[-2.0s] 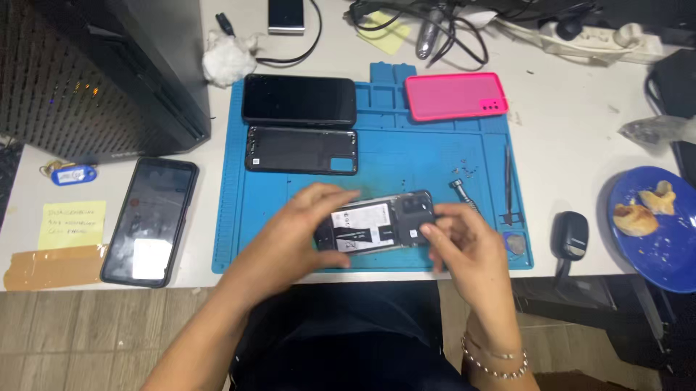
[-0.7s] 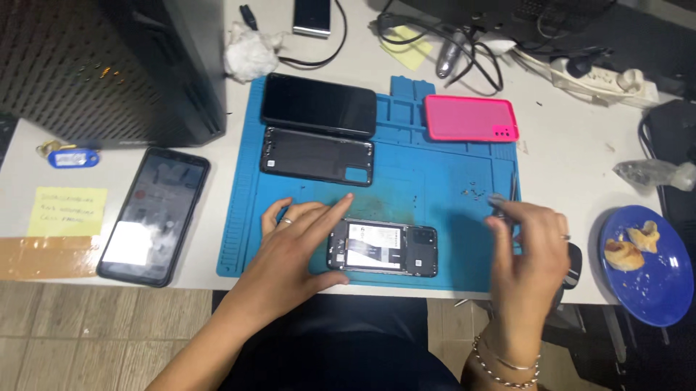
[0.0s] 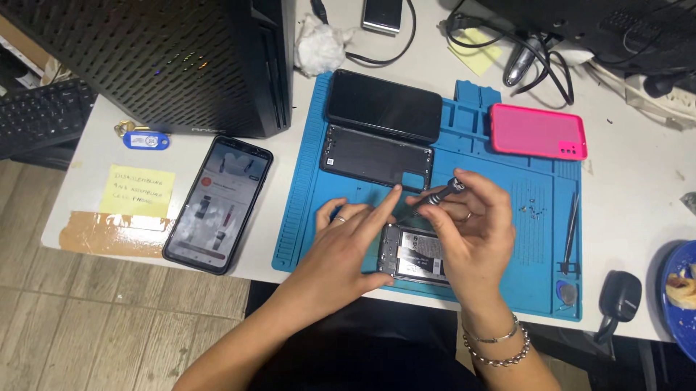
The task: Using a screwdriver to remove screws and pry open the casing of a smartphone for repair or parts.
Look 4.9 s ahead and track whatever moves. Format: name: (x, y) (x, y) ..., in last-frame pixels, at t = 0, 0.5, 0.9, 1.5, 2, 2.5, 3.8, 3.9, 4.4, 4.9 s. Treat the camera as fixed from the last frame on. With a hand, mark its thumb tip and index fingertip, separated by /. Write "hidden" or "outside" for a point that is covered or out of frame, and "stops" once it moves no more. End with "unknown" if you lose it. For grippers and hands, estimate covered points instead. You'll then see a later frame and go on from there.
precision screwdriver: (431, 201) (426, 204) (426, 205) (417, 204) (418, 205) (418, 208) (423, 206) (421, 207) (419, 210) (414, 209)
left hand: (395, 287)/(399, 190) (395, 286)/(398, 190) (395, 287)/(400, 191) (396, 286)/(398, 192) (398, 287)/(399, 194) (389, 229)/(343, 155) (402, 291)/(406, 188) (401, 290)/(406, 189) (400, 293)/(405, 188) (401, 292)/(401, 183)
right hand: (423, 207)/(456, 176) (417, 211)/(450, 182) (416, 216)/(448, 185) (417, 216)/(433, 178) (408, 221)/(447, 178) (406, 218)/(443, 185) (426, 212)/(453, 180) (414, 218)/(449, 182) (406, 221)/(441, 190) (401, 224)/(435, 185)

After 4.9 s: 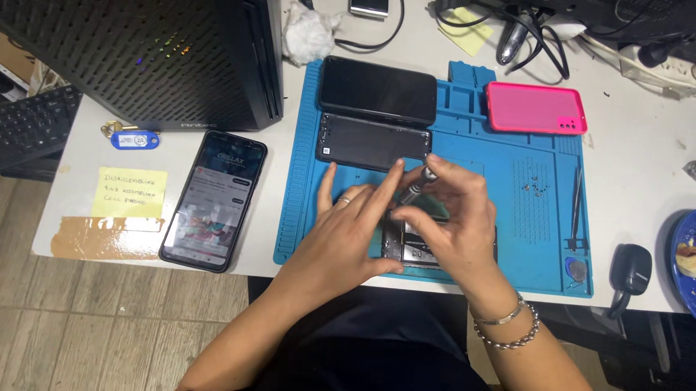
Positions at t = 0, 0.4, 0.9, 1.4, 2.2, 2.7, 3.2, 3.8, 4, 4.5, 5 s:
precision screwdriver: (413, 190) (417, 185) (421, 183) (416, 196) (421, 194) (415, 196) (422, 197) (419, 184) (433, 174) stops
right hand: (401, 207)/(433, 163) (412, 197)/(436, 158) (418, 197)/(439, 157) (415, 212)/(436, 173) (425, 204)/(443, 171) (419, 206)/(435, 174) (426, 207)/(448, 176) (409, 201)/(440, 156) (423, 187)/(457, 146) (424, 190)/(455, 151) (431, 182)/(462, 145)

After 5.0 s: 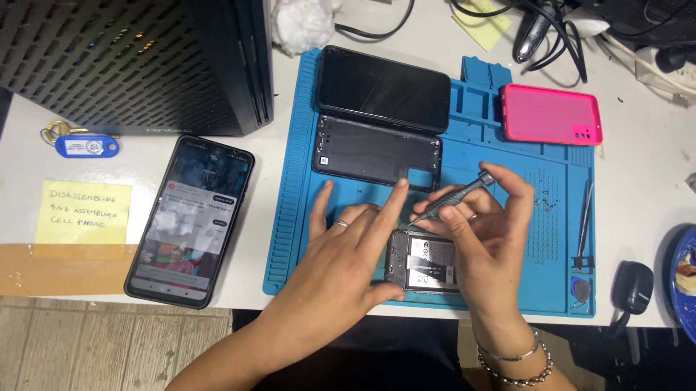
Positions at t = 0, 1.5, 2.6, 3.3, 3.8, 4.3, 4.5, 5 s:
precision screwdriver: (449, 199) (441, 220) (433, 224) (447, 199) (444, 193) (414, 179) (406, 175) (415, 177)
right hand: (445, 209)/(483, 167) (433, 237)/(471, 198) (417, 238)/(461, 205) (434, 209)/(477, 166) (434, 203)/(472, 156) (410, 179)/(419, 130) (404, 180)/(408, 130) (411, 178)/(421, 128)

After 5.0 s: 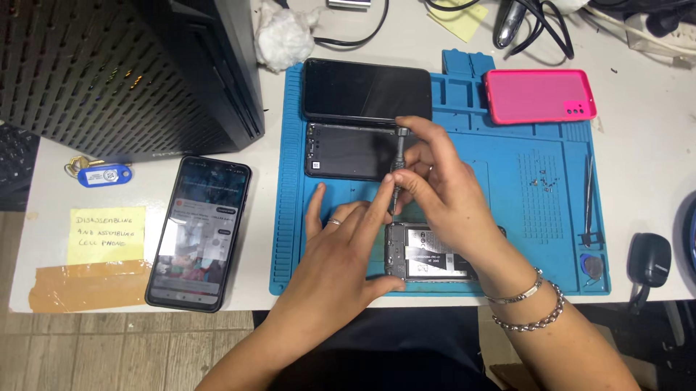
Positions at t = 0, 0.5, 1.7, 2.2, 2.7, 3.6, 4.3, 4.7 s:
precision screwdriver: (398, 171) (411, 173) (425, 176) (426, 177) (425, 179) (428, 178) (415, 177) (421, 175)
left hand: (406, 291)/(390, 181) (406, 290)/(388, 180) (405, 292)/(392, 183) (406, 292)/(392, 183) (407, 295)/(394, 183) (406, 294)/(391, 182) (384, 234)/(367, 197) (379, 230)/(368, 210)
right hand: (394, 172)/(398, 123) (403, 176)/(419, 130) (420, 183)/(447, 139) (423, 179)/(449, 143) (425, 176)/(447, 144) (424, 179)/(452, 144) (414, 182)/(451, 151) (420, 182)/(460, 155)

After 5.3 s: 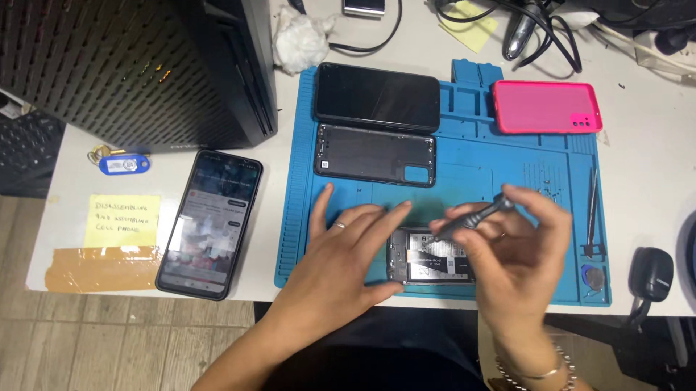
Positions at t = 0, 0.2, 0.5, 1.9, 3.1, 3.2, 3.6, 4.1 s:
precision screwdriver: (470, 220) (457, 223) (449, 220) (431, 225) (426, 231) (429, 225) (431, 226) (433, 238)
left hand: (404, 292)/(406, 206) (398, 292)/(407, 203) (397, 289)/(402, 198) stops
right hand: (457, 233)/(504, 194) (446, 233)/(493, 203) (438, 231)/(482, 201) (417, 252)/(460, 202) (414, 256)/(450, 210) (415, 248)/(453, 204) (422, 245)/(459, 204) (431, 247)/(453, 216)

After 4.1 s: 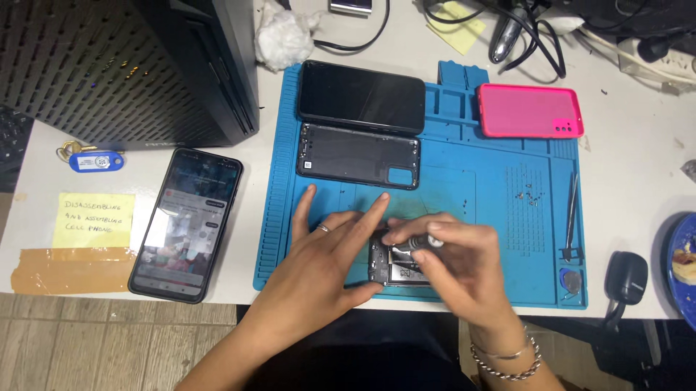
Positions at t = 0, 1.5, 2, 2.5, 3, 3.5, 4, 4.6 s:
precision screwdriver: (414, 243) (426, 226) (423, 228) (425, 229) (424, 230) (427, 231) (421, 232) (417, 235)
right hand: (413, 251)/(434, 222) (411, 242)/(453, 203) (410, 244)/(452, 206) (411, 245)/(454, 208) (411, 246)/(451, 209) (413, 247)/(455, 212) (415, 246)/(445, 210) (412, 250)/(444, 214)

